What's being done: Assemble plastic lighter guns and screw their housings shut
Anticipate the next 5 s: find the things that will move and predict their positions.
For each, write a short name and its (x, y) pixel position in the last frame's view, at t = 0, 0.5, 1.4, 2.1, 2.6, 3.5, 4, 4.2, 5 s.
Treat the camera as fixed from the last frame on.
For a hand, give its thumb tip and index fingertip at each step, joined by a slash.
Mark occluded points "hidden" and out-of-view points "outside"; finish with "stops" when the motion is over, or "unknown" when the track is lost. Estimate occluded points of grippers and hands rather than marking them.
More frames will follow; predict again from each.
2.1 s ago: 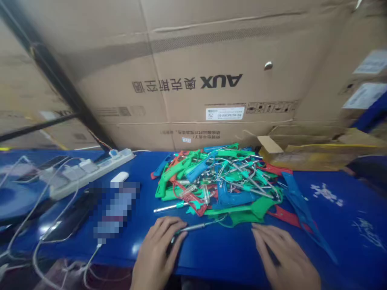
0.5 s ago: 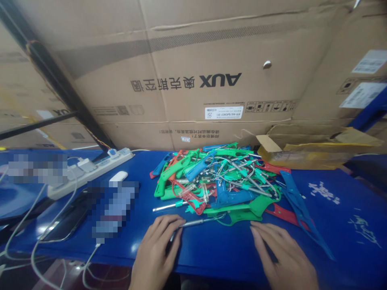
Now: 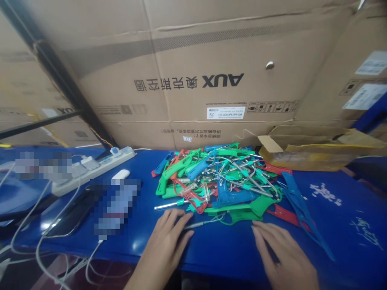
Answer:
green lighter housing half: (240, 215) (239, 224) (235, 237) (232, 239) stops
metal nozzle tube with wires: (189, 227) (181, 227) (183, 231) stops
left hand: (191, 231)/(196, 216) (203, 228)/(212, 224) (203, 232)/(213, 226) (204, 236)/(208, 232) (205, 235)/(210, 233) (208, 233)/(212, 234) (208, 236)/(215, 237) (206, 234)/(213, 237) (206, 233)/(211, 233)
right hand: (256, 239)/(252, 229) (256, 240)/(250, 229) (247, 248)/(240, 232) (241, 238)/(235, 233) (242, 240)/(234, 238) (238, 239)/(231, 235) (237, 238)/(232, 236) (236, 239)/(231, 235) (235, 236)/(232, 233)

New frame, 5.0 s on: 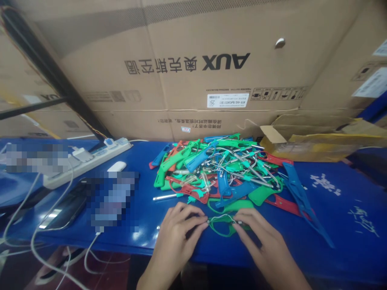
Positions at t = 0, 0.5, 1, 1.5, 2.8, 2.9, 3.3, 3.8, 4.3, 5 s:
green lighter housing half: (230, 227) (229, 226) (230, 226) (229, 226) (229, 219) stops
metal nozzle tube with wires: (182, 224) (183, 219) (184, 218) (185, 218) (183, 220) (183, 220) (183, 220) (183, 220) (194, 218) (194, 218)
left hand: (206, 223)/(211, 223) (203, 219)/(209, 219) (203, 220)/(209, 218) (203, 219)/(209, 218) (202, 220)/(208, 217) (202, 220)/(208, 217) (203, 219)/(209, 217) (203, 219)/(209, 217) (205, 220)/(208, 206) (194, 189)/(197, 191)
right hand: (236, 226)/(232, 222) (239, 226)/(233, 223) (240, 227)/(232, 227) (239, 228)/(233, 229) (231, 239)/(222, 221) (231, 239)/(220, 222) (229, 241)/(217, 222) (228, 241)/(219, 222) (231, 239)/(226, 213) (242, 231)/(236, 215)

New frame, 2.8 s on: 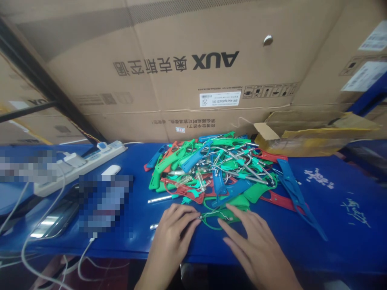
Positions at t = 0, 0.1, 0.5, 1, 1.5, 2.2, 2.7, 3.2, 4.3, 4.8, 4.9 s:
green lighter housing half: (225, 218) (225, 218) (225, 219) (225, 219) (226, 220) (226, 220) (226, 220) (229, 220) (232, 219) stops
metal nozzle tube with wires: (176, 222) (176, 222) (176, 222) (176, 222) (187, 220) (187, 220) (187, 220) (187, 220) (169, 222) (173, 222) (173, 222)
teal plastic trigger: hidden hidden hidden hidden hidden (195, 195) (204, 204) (218, 220) (220, 220) stops
left hand: (198, 221)/(203, 218) (198, 221)/(203, 218) (199, 220)/(205, 217) (198, 220)/(204, 217) (201, 221)/(203, 207) (189, 190)/(192, 191) (197, 202)/(202, 202) (209, 215)/(215, 215) (214, 213)/(214, 219) (216, 212)/(219, 220) (214, 213)/(220, 219)
right hand: (227, 239)/(218, 221) (227, 239)/(216, 221) (225, 241)/(213, 222) (224, 241)/(215, 222) (227, 238)/(222, 212) (237, 229)/(231, 214) (238, 230)/(230, 215) (241, 232)/(230, 220) (241, 232)/(229, 222) (238, 230)/(231, 223) (238, 230)/(231, 223)

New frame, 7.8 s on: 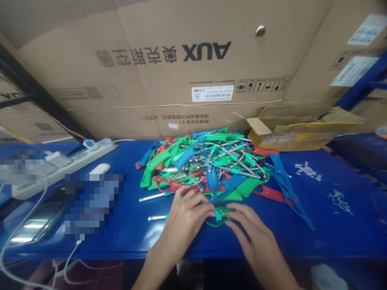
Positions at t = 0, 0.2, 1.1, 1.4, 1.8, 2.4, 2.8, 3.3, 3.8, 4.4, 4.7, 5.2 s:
green lighter housing half: (226, 214) (226, 214) (226, 213) (226, 213) (225, 215) (223, 217) (223, 219) stops
left hand: (214, 208)/(215, 214) (215, 208)/(216, 213) (213, 208)/(214, 212) (213, 208)/(217, 211) (203, 220)/(206, 207) (204, 224)/(204, 209) (203, 225)/(208, 214) (202, 222)/(208, 216) (204, 224)/(210, 220) (207, 227)/(211, 214) (208, 225)/(212, 214) (207, 226)/(209, 217)
right hand: (231, 221)/(225, 218) (232, 220)/(224, 217) (232, 218)/(224, 217) (232, 221)/(220, 208) (227, 226)/(215, 213) (231, 226)/(221, 212) (223, 231)/(218, 215) (224, 229)/(219, 216) stops

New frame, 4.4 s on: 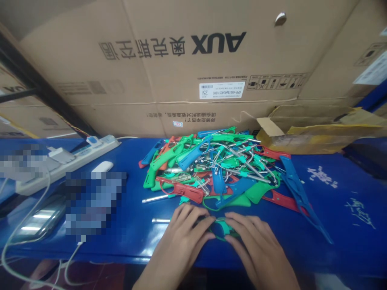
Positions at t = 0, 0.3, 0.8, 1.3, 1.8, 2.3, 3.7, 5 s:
green lighter housing half: (232, 230) (232, 230) (232, 229) (232, 230) (233, 230) (232, 230) (232, 226) (236, 222)
metal nozzle tube with wires: (166, 221) (165, 224) (164, 223) (164, 223) (165, 223) (165, 223) (159, 232) (157, 234)
left hand: (214, 234)/(217, 220) (215, 232)/(219, 220) (214, 232)/(216, 223) (213, 232)/(217, 223) (212, 231)/(217, 219) (213, 232)/(217, 224) (212, 233)/(214, 220) (205, 229)/(212, 218)
right hand: (231, 237)/(225, 222) (233, 236)/(225, 223) (232, 236)/(225, 223) (231, 238)/(226, 227) (231, 236)/(226, 225) (230, 235)/(224, 222) (231, 236)/(227, 219) (199, 176)/(198, 183)

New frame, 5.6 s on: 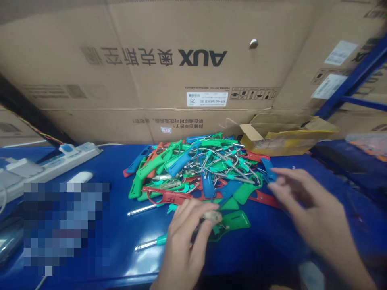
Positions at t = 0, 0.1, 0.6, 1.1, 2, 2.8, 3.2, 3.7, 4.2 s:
clear lighter gas tank: (212, 217) (204, 224) (186, 214) (190, 233) (190, 231) (204, 232) stops
small white plastic lever: hidden hidden hidden hidden hidden (217, 224) (218, 230) (218, 234) (216, 234)
left hand: (210, 218)/(219, 214) (203, 222)/(211, 213) (193, 220)/(198, 217) (202, 229)/(204, 220) (204, 230)/(206, 223) (208, 234)/(213, 229) (209, 234)/(214, 232) stops
right hand: (274, 186)/(268, 177) (295, 173)/(289, 174) (287, 176)/(287, 178) (285, 173)/(286, 178) (223, 220)/(221, 218) (220, 223)/(217, 227) (222, 224)/(222, 233) (221, 226)/(220, 238) (221, 228)/(223, 244)

